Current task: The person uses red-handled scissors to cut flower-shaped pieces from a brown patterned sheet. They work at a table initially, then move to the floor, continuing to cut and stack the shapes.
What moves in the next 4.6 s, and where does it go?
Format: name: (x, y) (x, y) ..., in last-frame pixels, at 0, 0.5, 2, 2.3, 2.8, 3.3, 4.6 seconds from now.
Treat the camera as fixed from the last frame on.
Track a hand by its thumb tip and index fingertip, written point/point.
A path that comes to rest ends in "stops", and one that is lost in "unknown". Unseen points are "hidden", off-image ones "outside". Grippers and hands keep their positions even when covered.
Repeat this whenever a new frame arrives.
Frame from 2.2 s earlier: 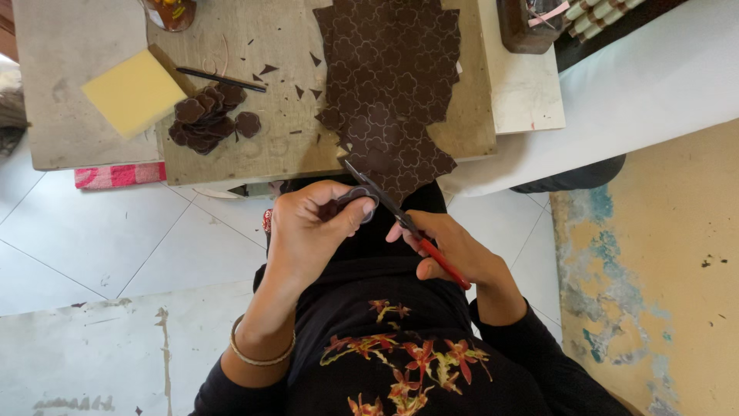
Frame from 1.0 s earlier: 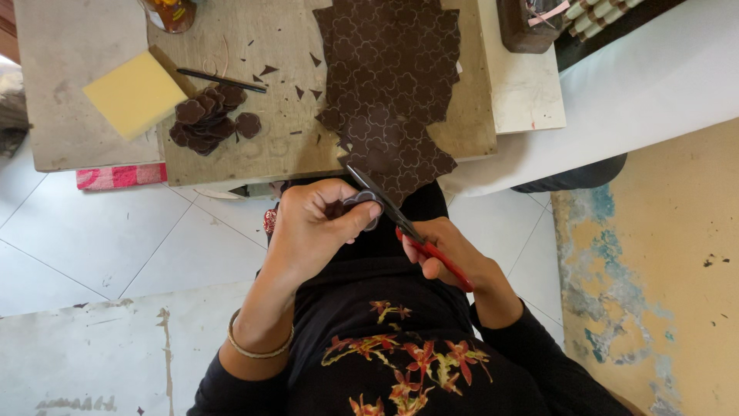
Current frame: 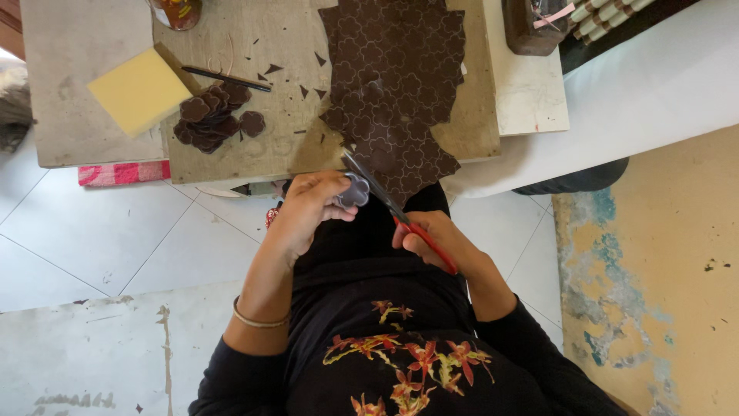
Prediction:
red-handled scissors: (400, 215) (427, 200) (431, 203) (431, 203) (430, 227) (428, 242) (436, 239)
small brown flower cutout: hidden hidden (359, 135) (379, 162) (393, 196) (393, 214) (383, 212)
left hand: (343, 178)/(353, 188) (222, 104)/(217, 99) (385, 159)/(378, 145) (368, 148)/(382, 155) (397, 206)/(400, 185) (398, 223)/(398, 205) (388, 217)/(387, 210)
right hand: (405, 241)/(404, 246) (426, 215)/(423, 231) (427, 216)/(423, 234) (428, 218)/(417, 229) (434, 272)/(408, 244) (442, 295)/(406, 260) (466, 289)/(415, 256)

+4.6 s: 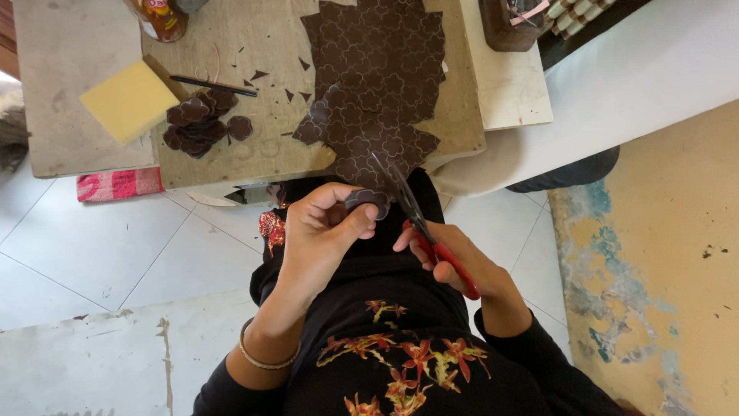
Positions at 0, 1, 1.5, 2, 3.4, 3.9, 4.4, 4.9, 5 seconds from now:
red-handled scissors: (421, 228) (409, 230) (404, 226) (405, 216) (405, 215) (397, 217) (393, 218) (391, 209) (390, 209)
small brown flower cutout: (367, 203) (361, 201) (355, 195) (345, 183) (337, 182) (342, 184) (342, 183) (338, 177) (335, 173)
left hand: (372, 208)/(371, 201) (362, 202)/(362, 201) (362, 194)/(358, 194) (355, 188)/(356, 176) (346, 192)/(347, 167) (351, 194)/(350, 179) (350, 193)/(349, 181) (344, 184)/(344, 174) (336, 180)/(338, 172)
right hand: (450, 273)/(403, 248) (438, 273)/(418, 262) (427, 270)/(407, 256) (427, 261)/(401, 247) (423, 257)/(395, 234) (418, 262)/(392, 242) (417, 258)/(401, 250) (414, 248)/(385, 237) (411, 244)/(382, 236)

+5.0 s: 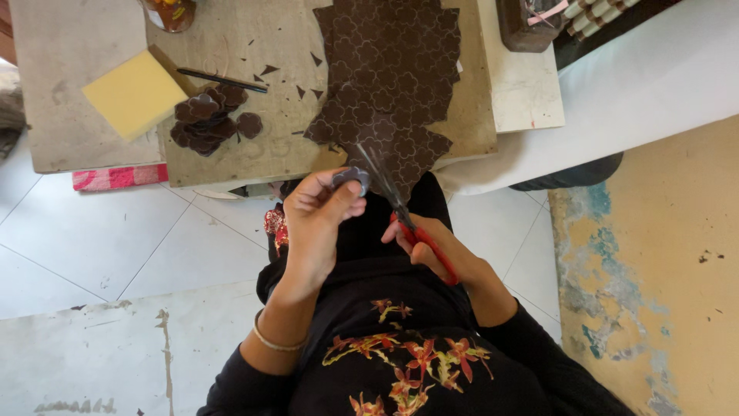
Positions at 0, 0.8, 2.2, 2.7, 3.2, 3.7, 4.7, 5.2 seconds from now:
red-handled scissors: (403, 215) (434, 198) (434, 192) (460, 153) (500, 118) (438, 163) (393, 218) (393, 223)
small brown flower cutout: (351, 180) (196, 113) stops
smaller brown flower-patterned sheet: (379, 142) (379, 142) (383, 151) (385, 146) (391, 91) (372, 164) (376, 148) (378, 163)
left hand: (350, 185)/(351, 177) (253, 140)/(219, 111) (345, 164)/(330, 144) (346, 169)/(335, 159) (319, 159)/(357, 151) (354, 198)/(346, 192) (340, 171)/(331, 155) (344, 191)/(347, 178)
right hand: (426, 254)/(392, 240) (441, 200)/(410, 214) (400, 190)/(407, 201) (423, 160)/(429, 152) (448, 151)/(453, 132) (427, 171)/(424, 175) (393, 234)/(388, 238) (394, 237)/(389, 244)

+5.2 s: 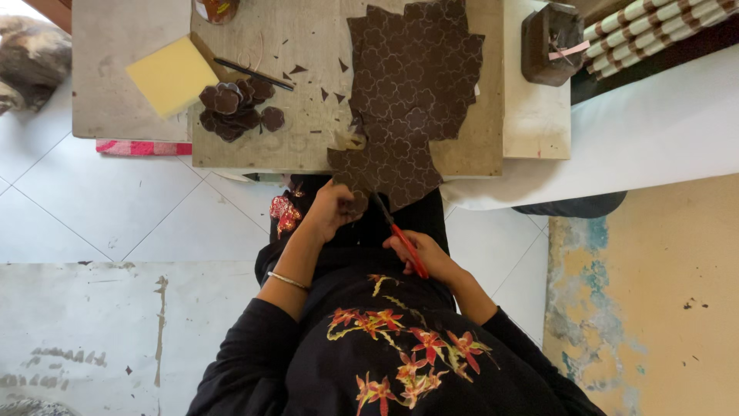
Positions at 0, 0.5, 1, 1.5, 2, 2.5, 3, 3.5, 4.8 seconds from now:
red-handled scissors: (393, 226) (388, 204) (396, 216) (403, 211) (397, 205) (394, 209) (393, 209) (394, 209) (384, 206)
smaller brown flower-patterned sheet: (386, 171) (382, 149) (364, 153) (365, 149) (350, 152) stops
left hand: (351, 191)/(355, 178) (359, 150)/(362, 143) (344, 184)/(337, 171) (358, 196)/(360, 197) (356, 200)/(356, 184) (355, 199)/(356, 186) (359, 202)/(360, 190) (358, 202)/(361, 188) (356, 205)/(360, 194)
right hand: (392, 240)/(386, 246) (386, 214)/(372, 217) (394, 220)/(383, 233) (398, 211)/(396, 237) (394, 209)/(387, 226) (384, 213)/(374, 224) (387, 210)/(380, 230) (388, 211)/(387, 234) (376, 199)/(372, 227)

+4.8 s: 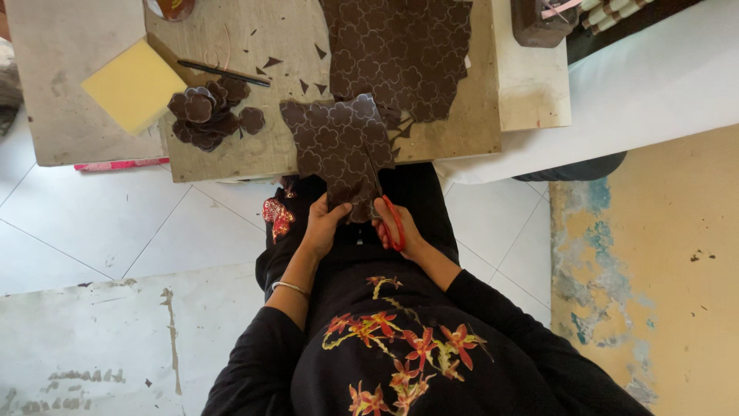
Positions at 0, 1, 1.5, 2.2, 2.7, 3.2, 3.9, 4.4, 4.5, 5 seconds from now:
red-handled scissors: (382, 198) (383, 188) (388, 182) (385, 173) (385, 169) (382, 165) (380, 161) stops
smaller brown flower-patterned sheet: (339, 148) (346, 156) (348, 158) (343, 161) (340, 162) stops
right hand: (373, 192)/(372, 220) (381, 184)/(369, 206) (382, 176)/(368, 192) (377, 170)/(381, 197) (376, 164)/(386, 195) (372, 163)/(383, 195) (371, 158)/(383, 195) (365, 159)/(383, 185) (364, 161)/(384, 186) (373, 157)/(374, 186)

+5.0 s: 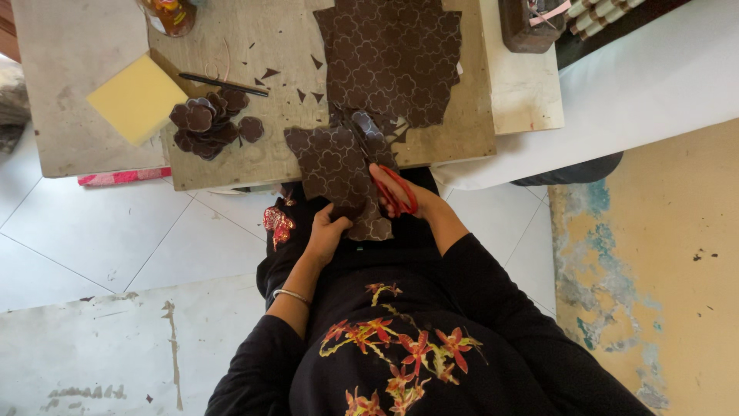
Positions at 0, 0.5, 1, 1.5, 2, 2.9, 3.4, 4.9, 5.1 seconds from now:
red-handled scissors: (375, 166) (376, 168) (380, 171) (381, 172) (406, 195) (385, 171) (389, 171) (382, 161) (382, 160)
left hand: (354, 218)/(359, 203) (352, 216)/(357, 203) (348, 202)/(354, 194) (348, 208)/(341, 182) (344, 208)/(339, 182) (339, 206)/(334, 181) (339, 206)/(333, 182) (345, 209)/(341, 182) (346, 210)/(342, 184)
right hand: (371, 162)/(373, 191) (366, 164)/(377, 193) (371, 168)/(377, 191) (381, 168)/(372, 194) (406, 202)/(409, 221) (383, 173)/(391, 197) (389, 171)/(392, 198) (383, 158)/(388, 191) (383, 156)/(389, 189)

